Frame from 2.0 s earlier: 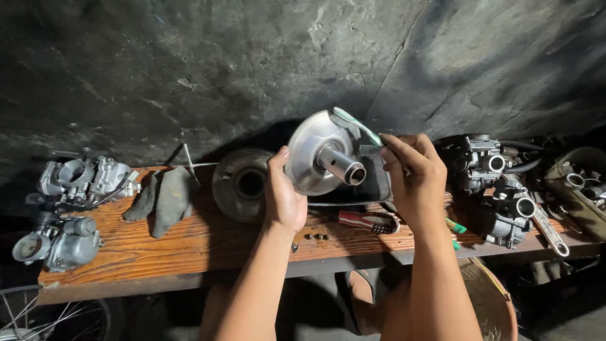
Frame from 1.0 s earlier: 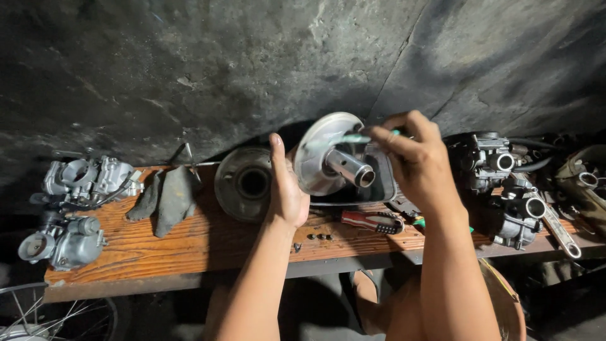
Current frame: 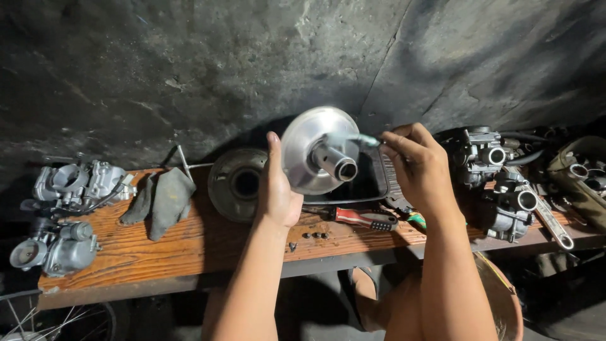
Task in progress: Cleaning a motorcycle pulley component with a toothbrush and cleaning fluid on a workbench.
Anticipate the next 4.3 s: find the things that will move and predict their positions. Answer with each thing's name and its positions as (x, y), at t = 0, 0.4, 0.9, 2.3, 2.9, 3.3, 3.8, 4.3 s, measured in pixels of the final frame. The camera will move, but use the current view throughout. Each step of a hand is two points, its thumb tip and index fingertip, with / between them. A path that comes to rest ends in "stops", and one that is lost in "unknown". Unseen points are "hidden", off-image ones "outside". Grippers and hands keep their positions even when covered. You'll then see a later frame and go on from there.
silver pulley disc with shaft: (320, 152) (317, 149) (307, 145) (296, 139) (299, 136) (297, 136) (304, 137) (303, 136)
green and white toothbrush: (376, 143) (382, 133) (388, 136) (374, 167) (355, 189) (368, 184) (343, 182) (357, 165)
left hand: (272, 128)/(304, 129) (264, 132)/(291, 127) (249, 132)/(280, 117) (234, 145)/(269, 120) (240, 144)/(266, 121) (245, 144)/(264, 124) (255, 149)/(274, 131) (254, 149)/(275, 131)
right hand: (384, 146)/(380, 136) (390, 138)/(388, 130) (396, 144)/(394, 133) (386, 171)/(377, 161) (352, 197)/(350, 186) (380, 190)/(371, 183) (357, 188)/(344, 177) (372, 175)/(359, 160)

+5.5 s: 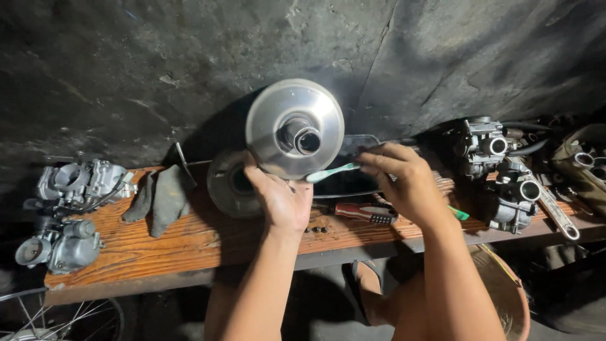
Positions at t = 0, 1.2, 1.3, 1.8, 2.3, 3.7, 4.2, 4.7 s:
silver pulley disc with shaft: (295, 130) (300, 132) (303, 132) (313, 136) (318, 140) (320, 142) stops
green and white toothbrush: (355, 166) (366, 143) (366, 141) (362, 137) (363, 132) (367, 127) (344, 162) (344, 174)
left hand: (241, 147)/(268, 127) (246, 143)/(268, 128) (251, 143)/(271, 128) (267, 145)/(289, 129) (280, 149)/(296, 134) (263, 148)/(291, 126) (259, 157)/(306, 134) (261, 160)/(298, 132)
right hand: (370, 167)/(355, 158) (369, 151)/(367, 141) (370, 148)/(370, 139) (368, 143)/(364, 134) (369, 140)/(361, 129) (375, 136)/(370, 124) (369, 162)/(347, 147) (375, 172)/(352, 166)

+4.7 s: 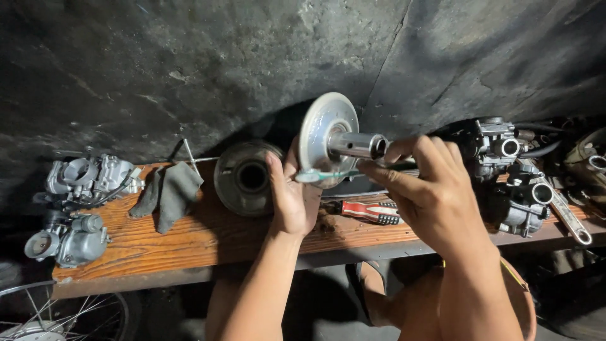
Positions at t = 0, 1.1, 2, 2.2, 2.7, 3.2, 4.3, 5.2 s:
silver pulley disc with shaft: (331, 139) (301, 133) (310, 138) (312, 138) (313, 140) (304, 139) (309, 141) (312, 158)
green and white toothbrush: (352, 172) (367, 162) (347, 180) (368, 168) (356, 172) (354, 172) (358, 167) (371, 160)
left hand: (268, 157)/(305, 130) (247, 152)/(271, 125) (294, 166)/(297, 134) (292, 162)/(298, 133) (315, 177)/(305, 139) (308, 159)/(297, 132) (329, 156)/(306, 133) (282, 132)/(290, 147)
right hand: (383, 171)/(360, 165) (384, 167)/(372, 157) (355, 187)/(356, 185) (383, 175)/(378, 169) (366, 192)/(362, 173) (358, 189)/(355, 176) (361, 184)/(358, 176) (379, 179)/(379, 174)

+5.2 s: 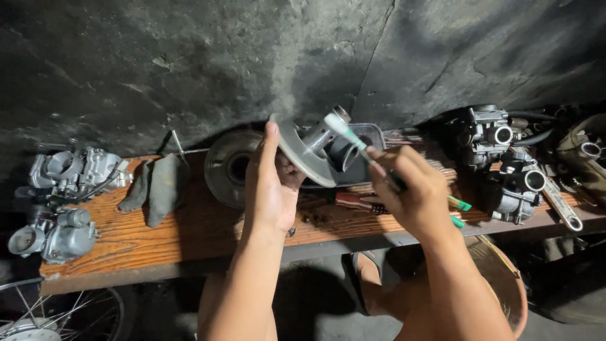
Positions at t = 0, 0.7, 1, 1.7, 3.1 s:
silver pulley disc with shaft: (305, 150) (307, 151) (309, 151) (308, 151) (338, 146)
green and white toothbrush: (365, 151) (355, 152) (359, 151) (385, 123) (384, 134)
left hand: (274, 123)/(283, 139) (260, 126)/(279, 138) (262, 127)/(282, 138) (259, 127)/(281, 131) (350, 190)/(317, 169)
right hand: (373, 170)/(374, 165) (368, 159)/(362, 148) (367, 157)/(362, 144) (391, 135)/(391, 121) (381, 137)/(365, 138)

